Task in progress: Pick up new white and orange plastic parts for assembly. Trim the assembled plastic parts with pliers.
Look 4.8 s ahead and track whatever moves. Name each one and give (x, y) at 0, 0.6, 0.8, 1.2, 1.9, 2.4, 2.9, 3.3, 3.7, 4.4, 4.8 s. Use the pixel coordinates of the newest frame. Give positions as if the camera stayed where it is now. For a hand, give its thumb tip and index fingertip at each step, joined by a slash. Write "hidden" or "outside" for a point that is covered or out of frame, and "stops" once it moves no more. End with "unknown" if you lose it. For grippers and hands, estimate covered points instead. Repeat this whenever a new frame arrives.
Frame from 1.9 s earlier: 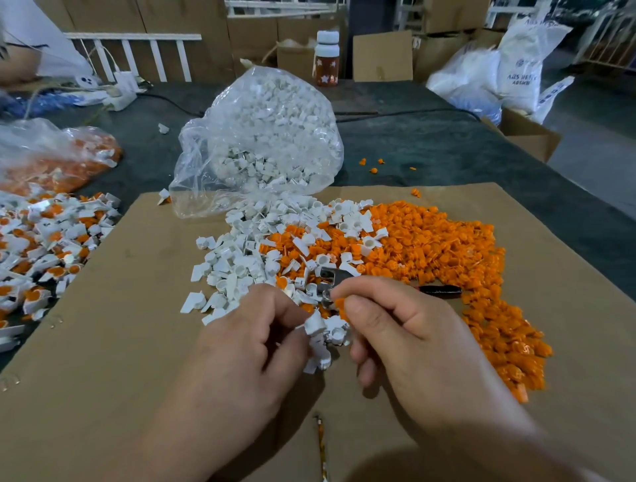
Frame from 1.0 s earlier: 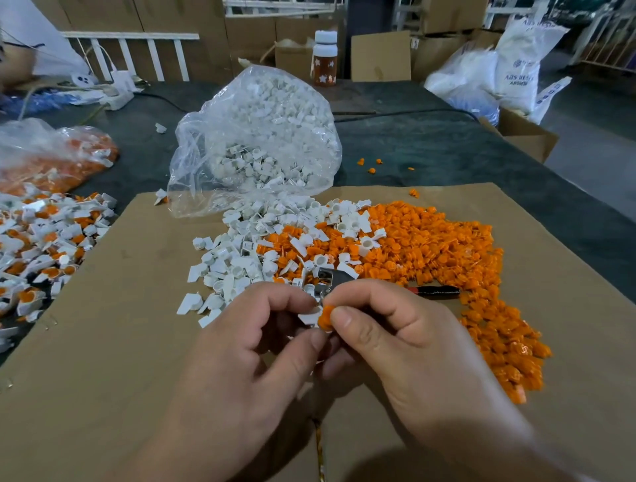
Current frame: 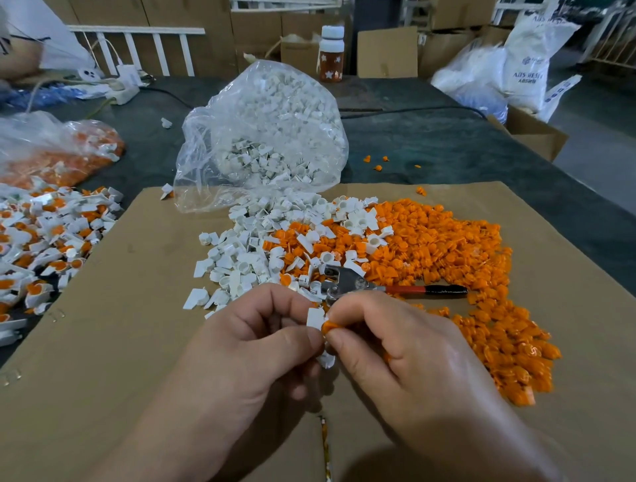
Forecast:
red-handled pliers with taped grip: (366, 288) (366, 288) (366, 288) (366, 288) (366, 288) (366, 288) (366, 288) (366, 288) (365, 300) (384, 260) (364, 298)
white plastic part: (316, 319) (305, 310) (309, 310) (312, 312) (311, 317) (322, 331) (324, 338) (284, 297) (287, 296) (277, 288) (279, 287)
orange plastic part: (329, 326) (359, 290) (348, 302) (328, 320) (324, 328) (336, 347) (337, 354) (296, 302) (296, 299) (285, 292) (290, 293)
left hand: (323, 350)/(320, 336) (319, 346)/(313, 319) (319, 344)/(317, 317) (325, 335)/(322, 322) (322, 343)/(318, 328) (331, 354)/(326, 332) (331, 365)/(332, 333) (303, 335)/(293, 308) (297, 327)/(297, 300) (290, 321)/(286, 295) (290, 318)/(286, 301)
right hand: (326, 335)/(327, 331) (364, 298)/(355, 308) (355, 305)/(347, 321) (333, 329)/(328, 328) (324, 340)/(317, 328) (338, 334)/(330, 332) (338, 337)/(331, 328) (371, 316)/(374, 255) (385, 325)/(382, 265) (407, 306)/(404, 271) (405, 332)/(373, 287)

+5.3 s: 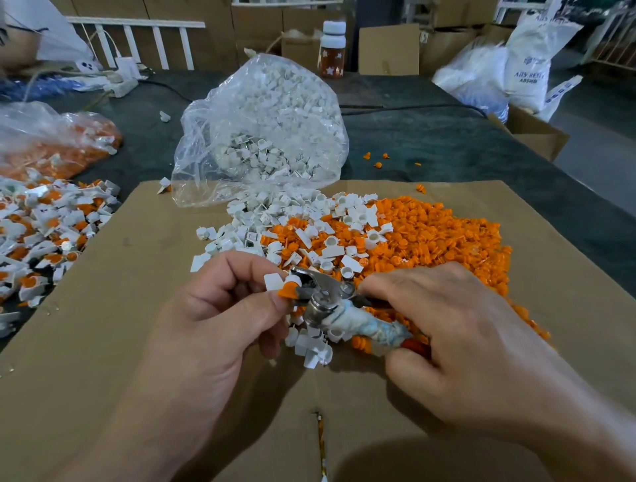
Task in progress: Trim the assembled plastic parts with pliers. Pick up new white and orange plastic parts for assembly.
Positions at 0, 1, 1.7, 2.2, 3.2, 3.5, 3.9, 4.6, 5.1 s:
red-handled pliers with taped grip: (353, 310) (361, 321) (363, 299) (365, 284) stops
white plastic part: (277, 283) (290, 292) (289, 299) (326, 314) (342, 339) (323, 319) (330, 326) hidden hidden
orange plastic part: (288, 290) (302, 301) (300, 306) (337, 315) (333, 317) (332, 317) hidden hidden hidden
white plastic part: hidden hidden hidden hidden hidden hidden hidden (353, 367) (360, 332)
left hand: (300, 312)/(288, 297) (299, 316)/(300, 300) (293, 318)/(297, 319) (315, 322)/(325, 303) (332, 338)/(335, 323) (314, 318)/(317, 334) (327, 326)/(324, 318) unknown
right hand: (394, 343)/(356, 294) (371, 337)/(378, 341) (358, 330)/(371, 280) (333, 317)/(343, 326) (342, 328)/(357, 372) (332, 326)/(342, 338) (333, 311)/(341, 358) (310, 372)/(335, 343) (343, 331)/(356, 335)

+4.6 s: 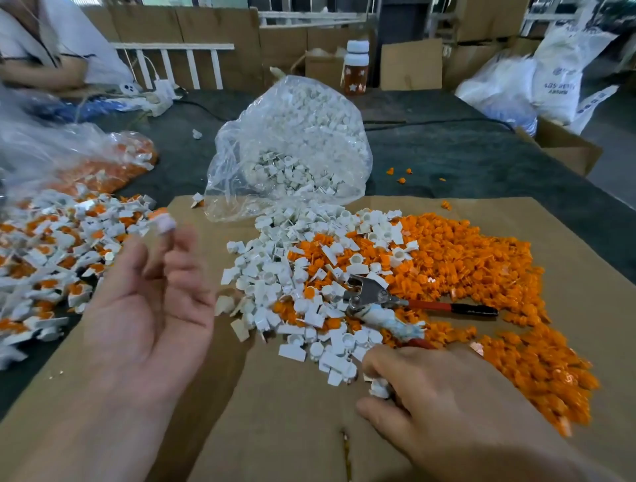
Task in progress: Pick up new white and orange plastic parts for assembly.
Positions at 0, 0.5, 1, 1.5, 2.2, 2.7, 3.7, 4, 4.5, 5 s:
white plastic part: (380, 388) (388, 353) (351, 342) (332, 327) (339, 335) (335, 327) (327, 327) (333, 328) (342, 334) (337, 340)
orange plastic part: hidden hidden hidden (387, 362) (384, 368) (378, 340) (362, 329) (355, 337) (355, 347) (350, 350)
right hand: (337, 390)/(361, 362) (371, 351)/(383, 355) (343, 365)/(351, 331) (376, 357)/(377, 327) (366, 356)/(382, 359) (371, 346)/(368, 342) (373, 332)/(351, 316) (360, 342)/(350, 330) (355, 350)/(343, 341) (352, 351)/(339, 345)

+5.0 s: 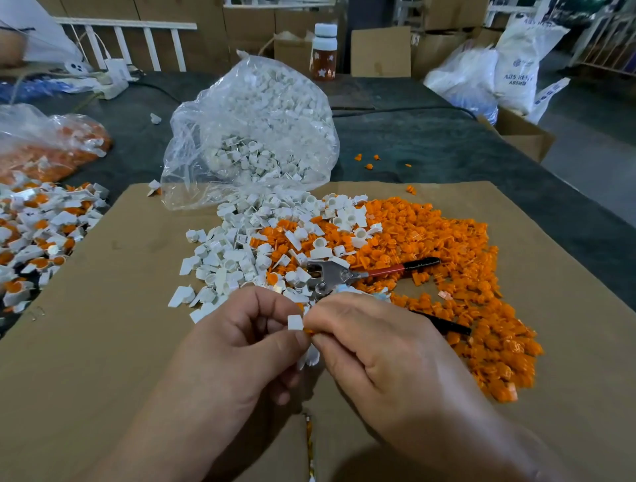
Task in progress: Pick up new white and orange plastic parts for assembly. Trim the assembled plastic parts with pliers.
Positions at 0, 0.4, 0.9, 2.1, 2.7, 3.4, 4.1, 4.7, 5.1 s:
red-handled pliers with taped grip: (356, 279) (356, 279) (356, 279) (356, 279) (356, 279) (350, 290) (333, 306) (335, 316) (338, 320)
white plastic part: (296, 323) (297, 325) (286, 312) (298, 317) (293, 312) (272, 296) (255, 281) (262, 290) (271, 293)
orange plastic part: (309, 332) (309, 333) (299, 319) (311, 324) (307, 319) (281, 302) (268, 286) (275, 297) (284, 302)
left hand: (316, 355)/(305, 329) (315, 345)/(310, 325) (299, 341)/(295, 313) (315, 348)/(305, 310) (307, 342)/(303, 311) (280, 328)/(278, 303) (267, 306)/(264, 286) (269, 312)/(272, 298) (279, 317)/(280, 299)
right hand: (310, 333)/(298, 328) (317, 340)/(300, 329) (359, 322)/(362, 252) (322, 321)/(311, 308) (322, 324)/(309, 292) (360, 318)/(363, 257) (364, 342)/(337, 302) (368, 348)/(332, 305) (360, 347)/(339, 319)

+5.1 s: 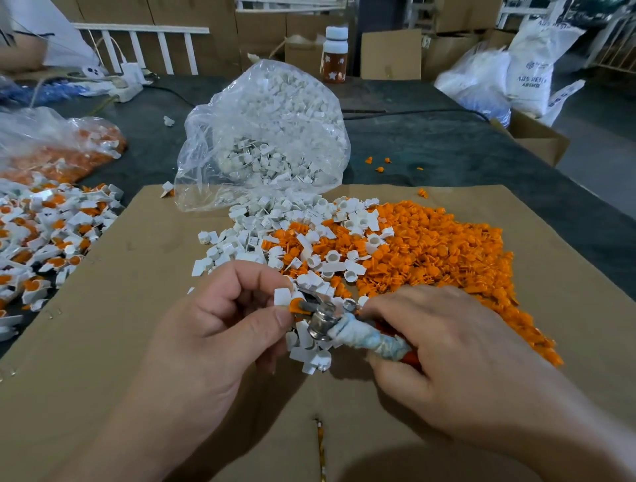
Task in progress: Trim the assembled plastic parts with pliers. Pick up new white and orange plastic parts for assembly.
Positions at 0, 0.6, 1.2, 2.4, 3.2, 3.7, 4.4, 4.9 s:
red-handled pliers with taped grip: (353, 326) (352, 331) (356, 305) (365, 288) stops
white plastic part: (285, 297) (285, 300) (301, 316) (321, 326) (343, 352) (317, 315) (125, 189) hidden
orange plastic part: (298, 306) (299, 310) (312, 323) (331, 322) (331, 319) (330, 317) hidden hidden
left hand: (293, 321)/(294, 303) (297, 328)/(294, 303) (301, 332)/(304, 318) (316, 341)/(319, 331) (344, 358)/(355, 340) (308, 321)/(314, 327) (302, 325)/(281, 306) (328, 375)/(311, 335)
right hand: (376, 354)/(352, 324) (364, 351)/(388, 358) (348, 337)/(364, 282) (327, 341)/(327, 338) (341, 316)/(350, 367) (330, 336)/(342, 353) (342, 336)/(353, 304) (326, 356)/(322, 315)

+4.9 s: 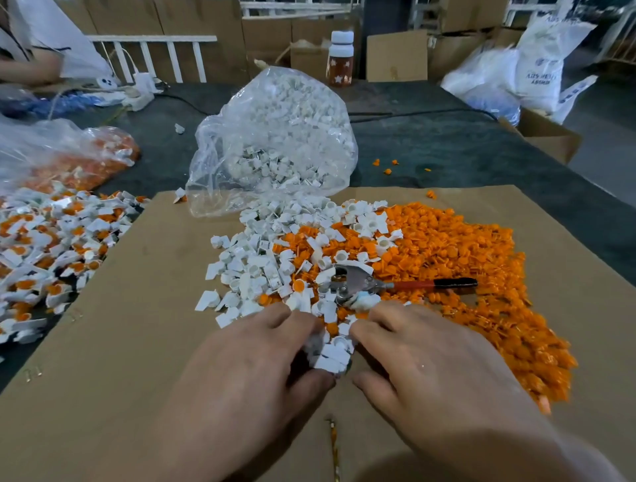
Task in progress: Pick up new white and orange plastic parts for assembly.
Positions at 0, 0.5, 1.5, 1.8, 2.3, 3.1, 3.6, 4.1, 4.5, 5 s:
white plastic part: hidden hidden (326, 333) (325, 310) (323, 308) (312, 299) (323, 310) (333, 327) (325, 323) (308, 312)
orange plastic part: hidden hidden (373, 325) (373, 310) (366, 308) (361, 301) (339, 324) (346, 336) (338, 328) (320, 319)
left hand: (340, 375)/(322, 337) (352, 399)/(358, 355) (338, 318)/(324, 321) (340, 335)/(334, 297) (331, 333)/(322, 285) (330, 321)/(313, 317) (324, 326)/(328, 302) (350, 345)/(339, 311) (343, 349)/(330, 315) (322, 349)/(321, 311)
right hand: (338, 357)/(333, 317) (358, 348)/(346, 321) (369, 316)/(362, 299) (375, 332)/(372, 292) (374, 320)/(349, 293) (370, 306)/(359, 294) (347, 327)/(336, 322) (345, 342)/(342, 341) (352, 336)/(334, 314) (396, 325)/(385, 261)

